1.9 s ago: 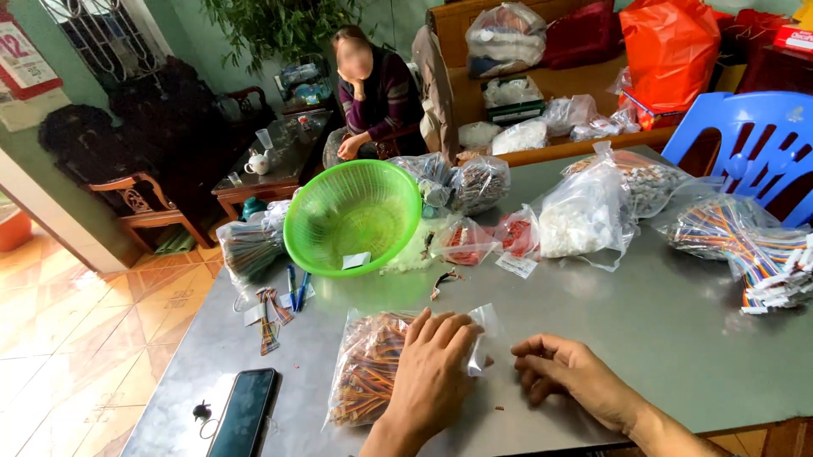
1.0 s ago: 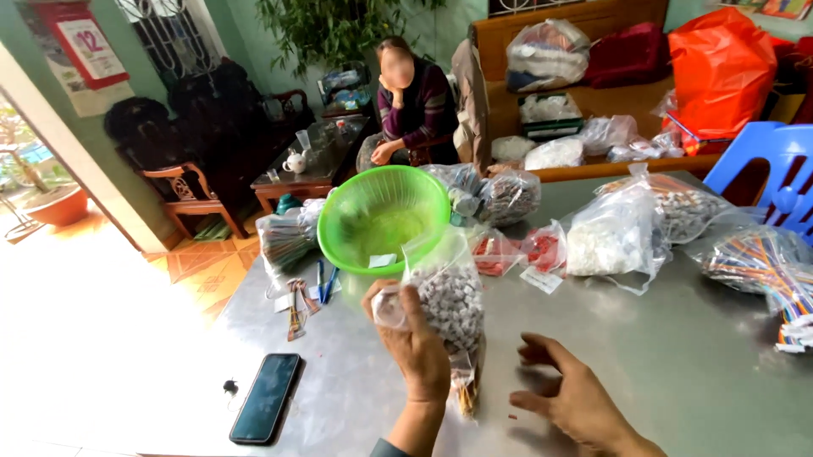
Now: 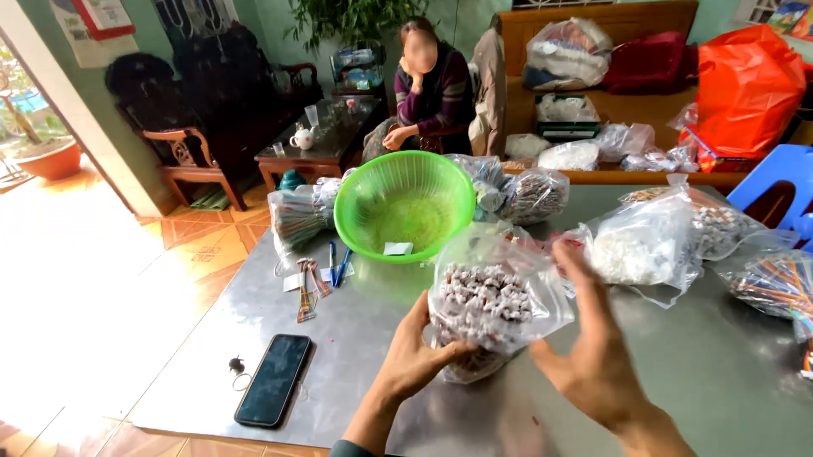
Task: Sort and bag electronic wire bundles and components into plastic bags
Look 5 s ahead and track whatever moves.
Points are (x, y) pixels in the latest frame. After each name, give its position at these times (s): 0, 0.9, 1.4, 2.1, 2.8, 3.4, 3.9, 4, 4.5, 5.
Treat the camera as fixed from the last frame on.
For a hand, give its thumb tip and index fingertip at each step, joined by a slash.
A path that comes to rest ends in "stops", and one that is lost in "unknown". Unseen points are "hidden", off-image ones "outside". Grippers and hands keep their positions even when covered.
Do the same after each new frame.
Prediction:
zip bag of orange wires with white connectors: (486, 311) (464, 326) (469, 330) (479, 328) (475, 315) (467, 322) (467, 329) (470, 325) (485, 321) (477, 326)
left hand: (474, 344)/(457, 290) (473, 362)/(450, 277) (476, 361)/(453, 275) (483, 356)/(456, 284) (479, 349)/(453, 275) (475, 353)/(452, 275) (474, 370)/(451, 284) (479, 382)/(461, 299) (478, 376)/(454, 290) (472, 342)/(449, 282)
right hand: (538, 336)/(560, 250) (464, 374)/(450, 294) (472, 369)/(447, 290) (505, 369)/(557, 240) (493, 347)/(549, 239) (475, 375)/(443, 313) (494, 355)/(457, 298) (489, 360)/(465, 282) (489, 341)/(498, 289) (496, 359)/(551, 244)

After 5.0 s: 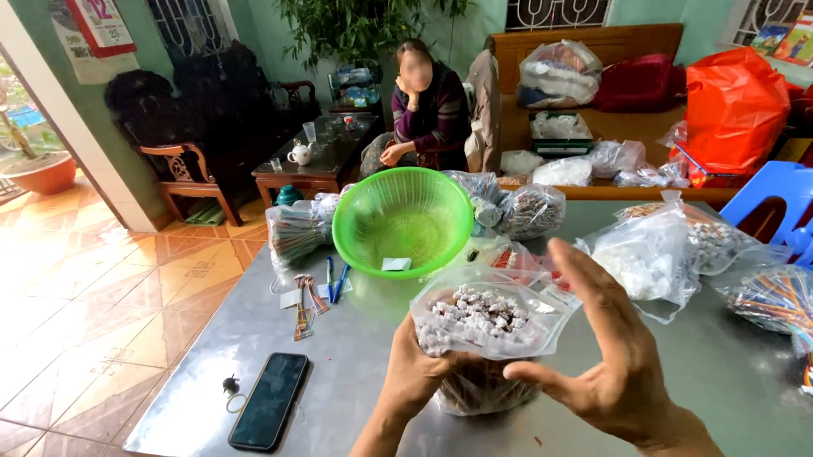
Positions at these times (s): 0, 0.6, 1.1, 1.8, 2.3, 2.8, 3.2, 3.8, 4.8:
zip bag of orange wires with white connectors: (485, 340) (475, 343) (490, 338) (482, 337) (483, 336) (486, 339) (485, 331) (489, 347) (490, 363)
left hand: (481, 356)/(456, 295) (487, 382)/(458, 290) (489, 396)/(484, 342) (491, 387)/(480, 337) (492, 388)/(482, 339) (498, 404)/(487, 337) (493, 388)/(483, 348) (462, 359)/(412, 251) (447, 318)/(442, 316)
right hand: (508, 373)/(562, 257) (476, 403)/(459, 324) (510, 393)/(515, 349) (506, 391)/(506, 354) (507, 391)/(509, 354) (507, 385)/(509, 364) (510, 384)/(513, 350) (559, 316)/(557, 314) (467, 314)/(475, 311)

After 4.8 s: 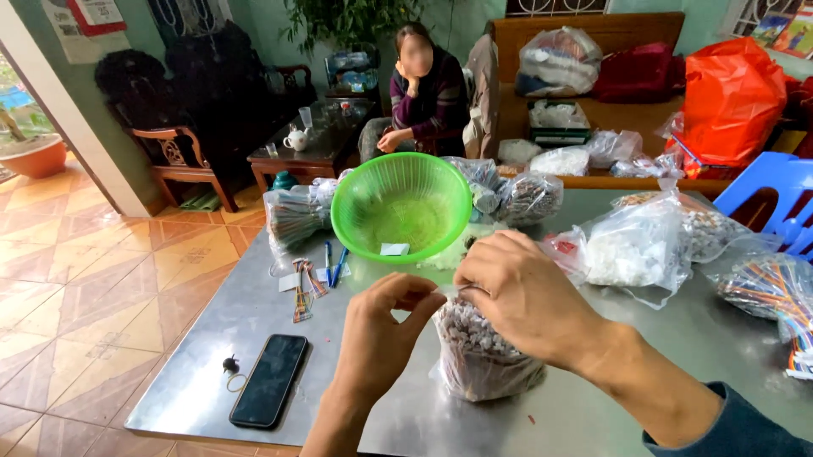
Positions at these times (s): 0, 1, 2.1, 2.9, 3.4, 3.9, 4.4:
left hand: (441, 299)/(436, 298) (447, 299)/(435, 297) (439, 292)/(432, 300) (446, 296)/(439, 301) (451, 297)/(444, 304) (456, 295)/(452, 307) (453, 287)/(448, 295)
right hand: (461, 297)/(469, 293) (463, 286)/(462, 294) (470, 298)/(484, 299) (457, 292)/(465, 295) (472, 293)/(480, 294) (485, 291)/(486, 299) (539, 247)/(518, 263)

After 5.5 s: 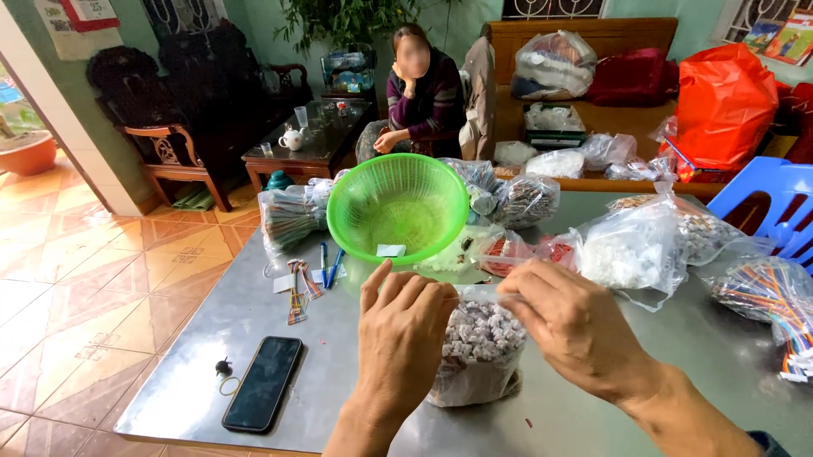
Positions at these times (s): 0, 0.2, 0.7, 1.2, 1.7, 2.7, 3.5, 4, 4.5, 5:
zip bag of orange wires with white connectors: (476, 347) (480, 346) (476, 344) (470, 349) (472, 338) (499, 329) (609, 299) (785, 352) (714, 321) (731, 332)
left hand: (450, 294)/(446, 303) (457, 296)/(450, 302) (455, 294)/(445, 303) (452, 295)/(447, 304) (403, 287)/(390, 289) (485, 379)/(483, 334) (478, 355)/(477, 337) (482, 359)/(483, 344) (480, 356)/(482, 343) (496, 376)/(481, 342)
right hand: (501, 303)/(503, 297) (519, 295)/(520, 298) (545, 295)/(545, 306) (468, 299)/(463, 297) (506, 282)/(514, 287) (587, 254)/(572, 277) (605, 327)/(617, 309) outside (680, 342)/(694, 320) (531, 232)/(525, 235)

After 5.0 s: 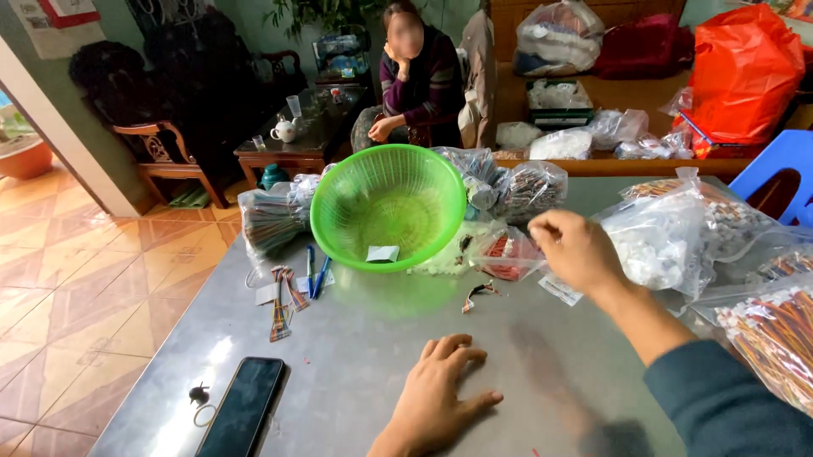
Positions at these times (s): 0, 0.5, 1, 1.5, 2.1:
knotted clear bag of blue-grey wire bundles: (473, 174) (468, 168) (475, 159) (523, 127) (436, 332)
left hand: (501, 401)/(483, 360) (492, 392)/(482, 357) (491, 394)/(482, 355) (481, 375)/(475, 344) (422, 332)/(404, 310)
right hand: (538, 232)/(530, 235) (461, 185)/(481, 191) (490, 171)/(509, 174) (564, 146)/(586, 145) (484, 351)/(491, 336)

